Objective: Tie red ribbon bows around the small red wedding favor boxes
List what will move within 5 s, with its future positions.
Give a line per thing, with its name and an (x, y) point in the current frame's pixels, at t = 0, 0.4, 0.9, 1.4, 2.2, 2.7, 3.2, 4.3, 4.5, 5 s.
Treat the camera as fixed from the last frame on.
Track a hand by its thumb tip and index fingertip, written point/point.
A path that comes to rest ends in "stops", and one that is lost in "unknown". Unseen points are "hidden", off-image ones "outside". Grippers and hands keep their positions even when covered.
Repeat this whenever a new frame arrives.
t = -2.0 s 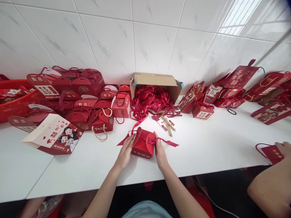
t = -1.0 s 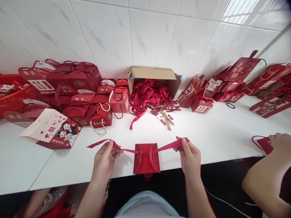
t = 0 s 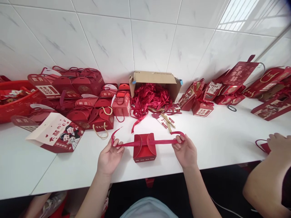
small square red favor box: (145, 148) (144, 148) (144, 148) (141, 154) (139, 153) (139, 153) (139, 153) (142, 149) (144, 148) (145, 147)
red satin ribbon: (145, 143) (145, 142) (144, 142) (142, 144) (146, 142) (145, 142) (148, 127) (142, 134) (144, 142) (145, 142)
left hand: (115, 140)/(114, 139) (112, 138)/(110, 139) (103, 137)/(98, 139) (97, 125)/(93, 122) (116, 108)/(119, 108) (121, 108)/(126, 106) (146, 131)/(138, 101) (107, 132)/(96, 117) (104, 144)/(98, 134) (138, 144)/(136, 137)
right hand: (183, 135)/(182, 141) (179, 135)/(182, 138) (188, 134)/(194, 128) (191, 114)/(182, 111) (172, 110)/(169, 107) (170, 105)/(165, 106) (152, 130)/(143, 124) (183, 131)/(178, 128) (187, 142)/(184, 142) (158, 139)/(157, 140)

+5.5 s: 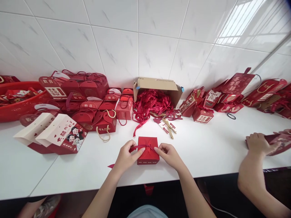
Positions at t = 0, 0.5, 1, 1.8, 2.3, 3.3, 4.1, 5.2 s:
red satin ribbon: (148, 146) (148, 148) (148, 149) (150, 150) (156, 144) (157, 145) (153, 146) (149, 148)
left hand: (143, 148)/(134, 151) (143, 149)/(136, 152) (144, 150)/(139, 152) (142, 149)/(136, 146) (152, 144)/(150, 143) (152, 142)/(149, 146) (146, 144)/(140, 148) (145, 146)/(140, 154)
right hand: (155, 147)/(161, 154) (156, 146)/(161, 153) (156, 144)/(162, 151) (164, 149)/(167, 158) (167, 150)/(162, 146) (157, 148)/(155, 142) (154, 144)/(153, 148) (153, 147)/(150, 147)

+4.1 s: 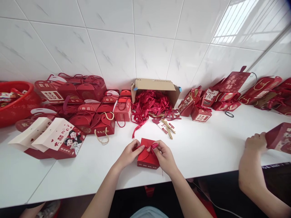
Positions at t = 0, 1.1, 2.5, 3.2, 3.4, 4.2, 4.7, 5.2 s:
small square red favor box: (149, 154) (149, 156) (148, 157) (148, 157) (148, 157) (146, 156) (146, 161) (146, 162)
red satin ribbon: (152, 147) (147, 150) (149, 145) (148, 145) (147, 146) (148, 152) (150, 153) (142, 155)
left hand: (145, 145)/(139, 150) (144, 148)/(139, 156) (147, 149)/(147, 151) (146, 148)/(146, 150) (145, 148)/(147, 148) (146, 148)/(147, 150) stops
right hand: (153, 146)/(152, 149) (152, 148)/(149, 148) (152, 148)/(152, 145) (151, 150)/(148, 150) (150, 151)/(148, 154) (152, 152)/(147, 151) (155, 152)/(152, 146) (155, 155)/(142, 154)

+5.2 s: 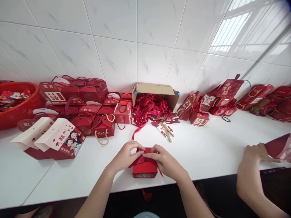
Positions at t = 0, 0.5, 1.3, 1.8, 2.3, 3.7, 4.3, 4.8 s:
small square red favor box: (145, 163) (145, 164) (146, 164) (146, 164) (146, 165) (147, 163) (147, 162) (145, 152)
red satin ribbon: (142, 157) (142, 156) (143, 158) (144, 157) (143, 155) (150, 155) (152, 155) (146, 145)
left hand: (143, 151)/(145, 152) (144, 147)/(145, 150) (147, 153)/(142, 158) (147, 146)/(145, 153) (149, 151)/(145, 156) (149, 155)/(145, 158) (149, 157)/(142, 159) (143, 144)/(141, 150)
right hand: (154, 157)/(142, 156) (153, 160)/(140, 162) (152, 159)/(142, 166) (152, 159)/(141, 166) (152, 159)/(142, 166) (159, 148)/(156, 149) (162, 146)/(160, 147) (139, 166)/(137, 158)

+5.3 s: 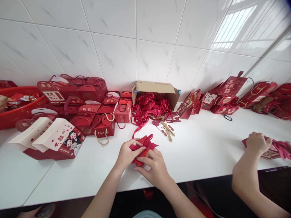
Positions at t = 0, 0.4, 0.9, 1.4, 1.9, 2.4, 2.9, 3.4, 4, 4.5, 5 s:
small square red favor box: (144, 152) (145, 154) (144, 152) (144, 153) (144, 153) (144, 154) (144, 155) (145, 156) (146, 159) stops
red satin ribbon: (146, 145) (145, 145) (145, 148) (144, 148) (145, 149) (145, 149) (144, 147) (145, 149) (147, 151) (147, 150) (146, 155)
left hand: (144, 147)/(142, 147) (144, 147)/(142, 147) (143, 146)/(141, 148) (144, 147)/(142, 149) (144, 149)/(136, 152) (143, 149)/(137, 151) (143, 145)/(137, 150) (146, 150)/(141, 153) (147, 150)/(140, 154) (148, 152)/(144, 149) (130, 152)/(132, 150)
right hand: (135, 167)/(137, 160) (141, 165)/(137, 167) (142, 176)/(139, 179) (154, 146)/(156, 147) (159, 144)/(161, 151) (163, 142)/(164, 140) (149, 146)/(149, 148) (152, 145)/(153, 148) (150, 142)/(149, 146) (153, 142)/(152, 144) (150, 179)/(155, 143)

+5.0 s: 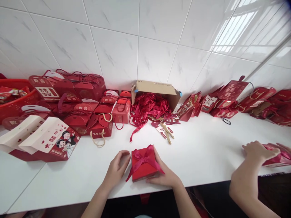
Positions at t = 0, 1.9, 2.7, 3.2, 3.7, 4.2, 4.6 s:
cream and red box with cartoon couple: (53, 139) (53, 142) (116, 153) (117, 153) (120, 155) stops
cream and red box with cartoon couple: (20, 136) (31, 131) (43, 137) stops
dark red strap handle: hidden (158, 125) (157, 125) (159, 124) (155, 146) (152, 164) (153, 168)
left hand: (128, 155)/(130, 153) (65, 149)/(51, 154) (119, 161)/(113, 154) (118, 163)/(113, 155) (103, 172)/(87, 169) (151, 165)/(151, 164) (149, 171)/(153, 174)
right hand: (149, 185)/(154, 146) (195, 157)/(198, 153) (159, 132)/(156, 127) (160, 123)/(160, 125) (165, 142)/(164, 139) (157, 167)/(154, 163) (160, 169)/(155, 174)

